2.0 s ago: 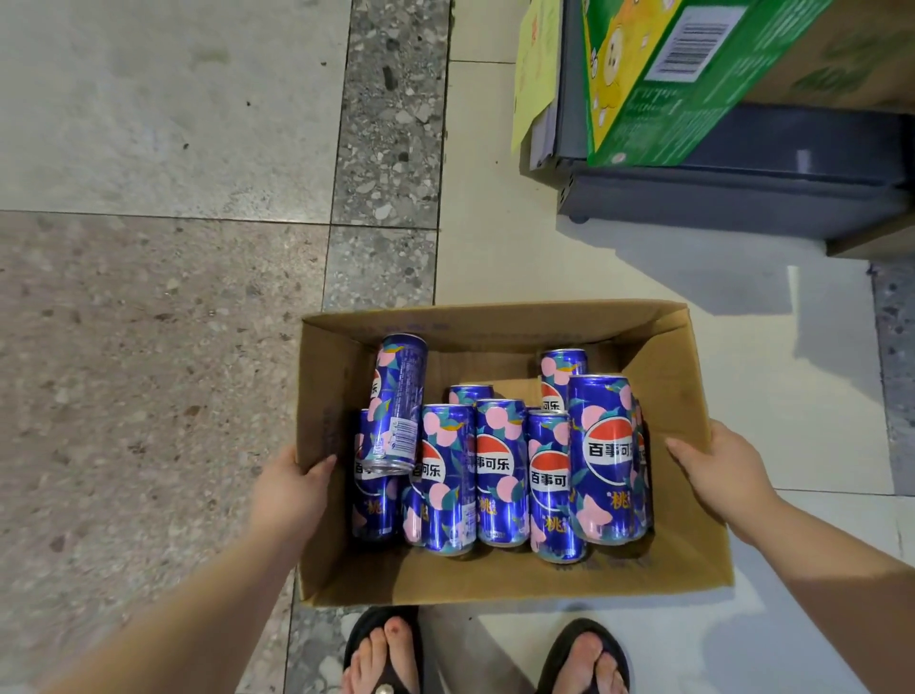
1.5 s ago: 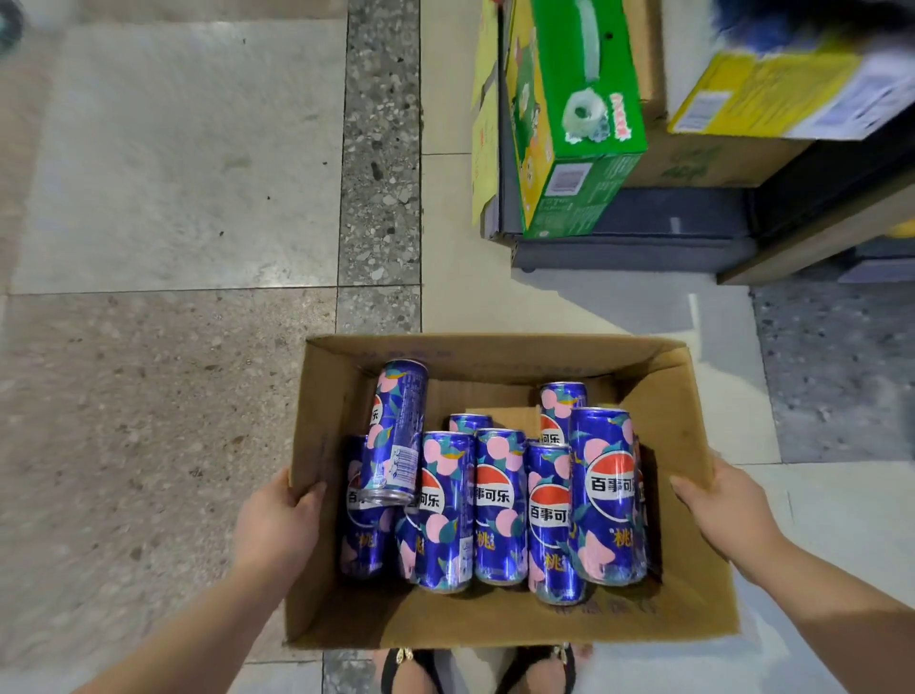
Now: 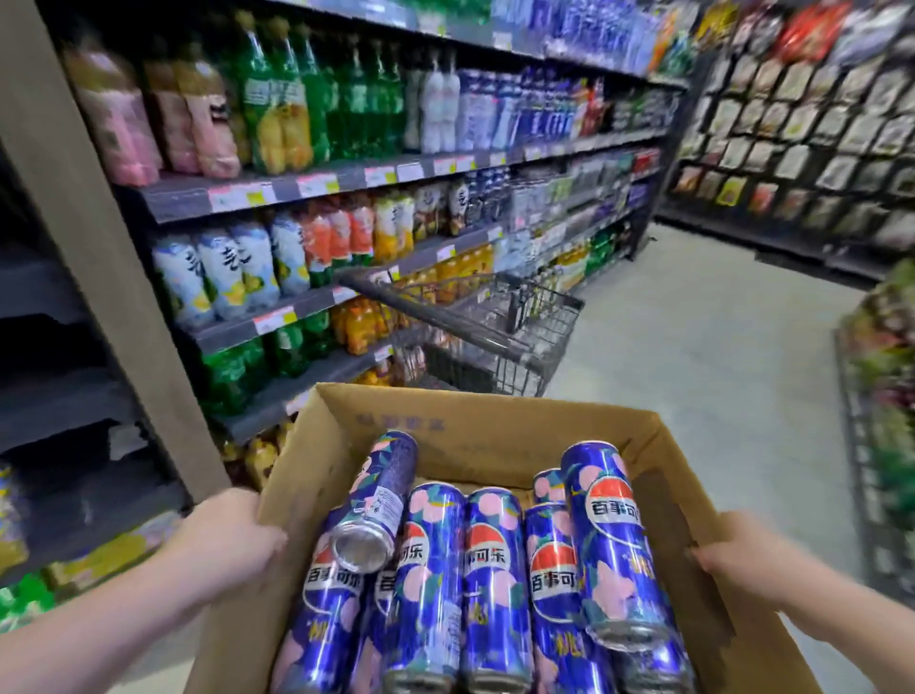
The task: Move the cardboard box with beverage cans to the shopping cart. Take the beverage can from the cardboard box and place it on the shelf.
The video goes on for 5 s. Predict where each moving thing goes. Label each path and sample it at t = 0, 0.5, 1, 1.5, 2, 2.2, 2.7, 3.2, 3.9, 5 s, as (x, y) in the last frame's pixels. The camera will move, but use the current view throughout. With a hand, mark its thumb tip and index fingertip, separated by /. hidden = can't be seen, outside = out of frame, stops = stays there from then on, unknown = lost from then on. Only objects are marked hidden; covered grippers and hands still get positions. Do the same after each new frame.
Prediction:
open cardboard box: (493, 551) (582, 394) (626, 316) (653, 269) (553, 253) (534, 261) (510, 314) (505, 345) (507, 342) (506, 332)
blue peach Pepsi can: (612, 544) (612, 544) (612, 544) (612, 544) (612, 544) (612, 544) (612, 544) (612, 544) (612, 544) (522, 332)
blue peach Pepsi can: (376, 498) (376, 498) (376, 498) (376, 498) (376, 498) (376, 498) (376, 498) (376, 498) (376, 498) (474, 374)

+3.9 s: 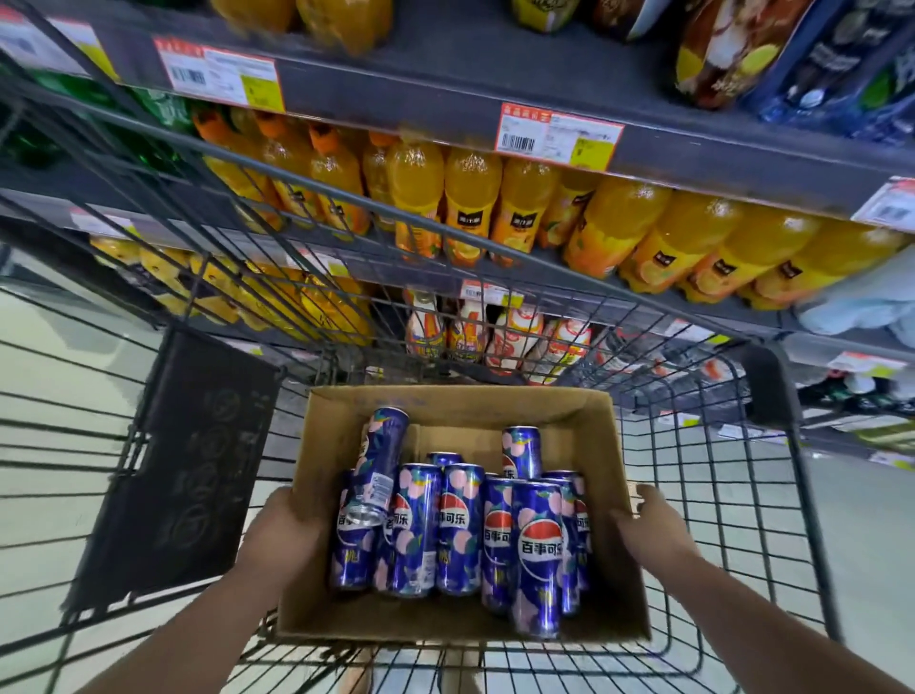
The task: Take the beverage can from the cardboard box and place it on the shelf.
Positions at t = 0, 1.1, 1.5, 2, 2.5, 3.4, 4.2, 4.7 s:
blue peach Pepsi can: (539, 558) (514, 538) (524, 538) outside hidden hidden hidden hidden
blue peach Pepsi can: (376, 465) (379, 463) (377, 466) (355, 528) hidden hidden hidden hidden
left hand: (332, 507)/(316, 507) (389, 456)/(355, 447) (406, 440)/(382, 450) (393, 480)/(376, 443) unknown
right hand: (613, 509)/(632, 489) (494, 533)/(523, 506) (502, 541)/(531, 508) (564, 613)/(601, 540) unknown

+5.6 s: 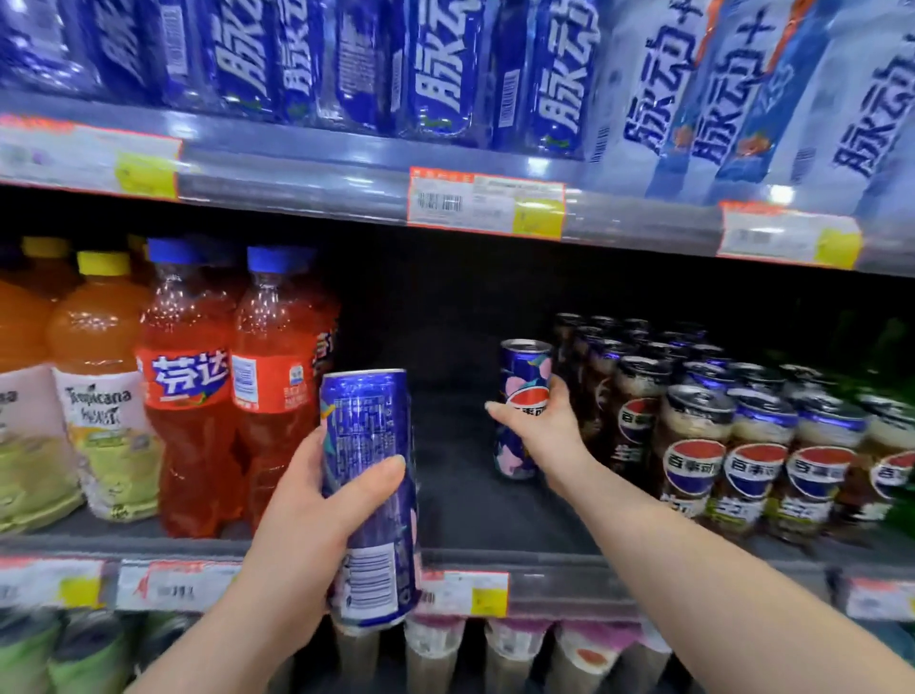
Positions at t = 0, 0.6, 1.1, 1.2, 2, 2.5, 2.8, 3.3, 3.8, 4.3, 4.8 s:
blue peach Pepsi can: (523, 408) (513, 409) (527, 378) stops
blue peach Pepsi can: (370, 497) (405, 489) (400, 459) (400, 458) (464, 372) (462, 389) (464, 385) (460, 381) (463, 375) (467, 372) (474, 371)
left hand: (409, 489)/(390, 426) (449, 497)/(413, 428) (427, 444)/(411, 404) (432, 449)/(408, 404) (496, 366)/(461, 329) (483, 396)/(450, 361) (474, 416)/(434, 377) (483, 423)/(438, 379) (471, 420)/(455, 383) (474, 416)/(455, 378) (480, 414)/(461, 375)
right hand: (485, 407)/(526, 375) (491, 464)/(514, 421) (509, 429)/(522, 391) (509, 427)/(522, 390) (520, 458)/(535, 410) (528, 450)/(534, 415) (525, 447)/(527, 413) (528, 441)/(528, 410) (519, 425)/(538, 406) (513, 410)/(539, 393) (517, 407)/(534, 390)

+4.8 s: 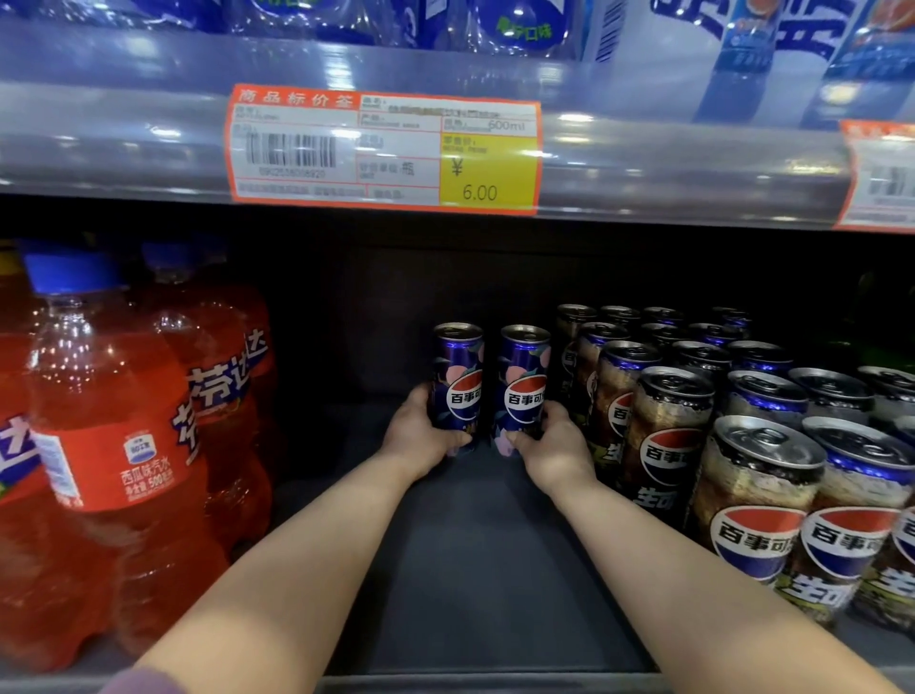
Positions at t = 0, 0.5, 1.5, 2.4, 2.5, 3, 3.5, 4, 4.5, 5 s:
left hand: (466, 438)/(443, 389) (474, 435)/(420, 393) unknown

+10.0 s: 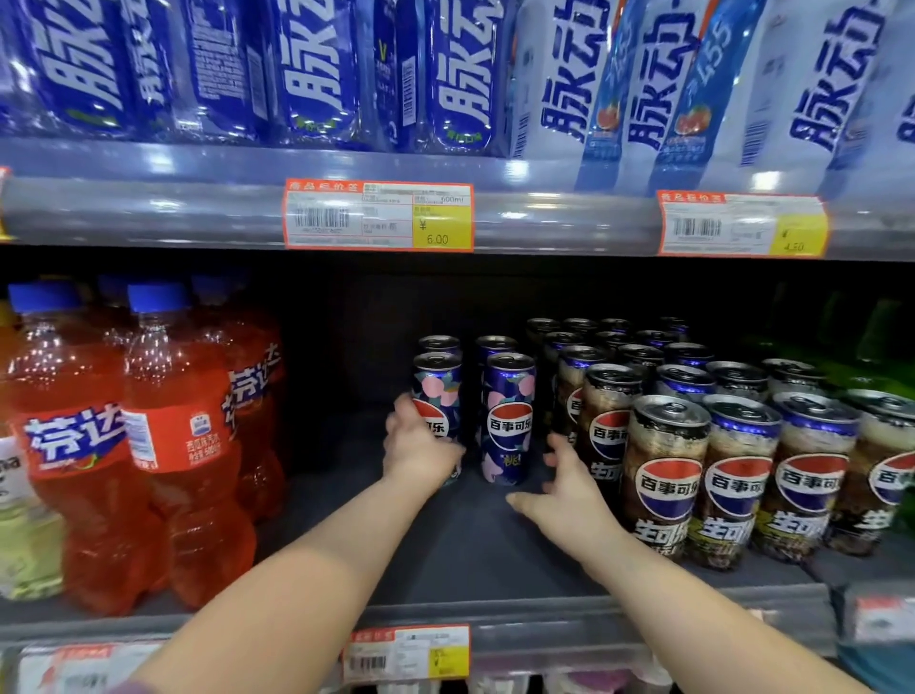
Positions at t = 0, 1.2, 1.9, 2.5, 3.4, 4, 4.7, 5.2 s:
left hand: (458, 446)/(412, 398) outside unknown
right hand: (506, 496)/(546, 429) outside unknown

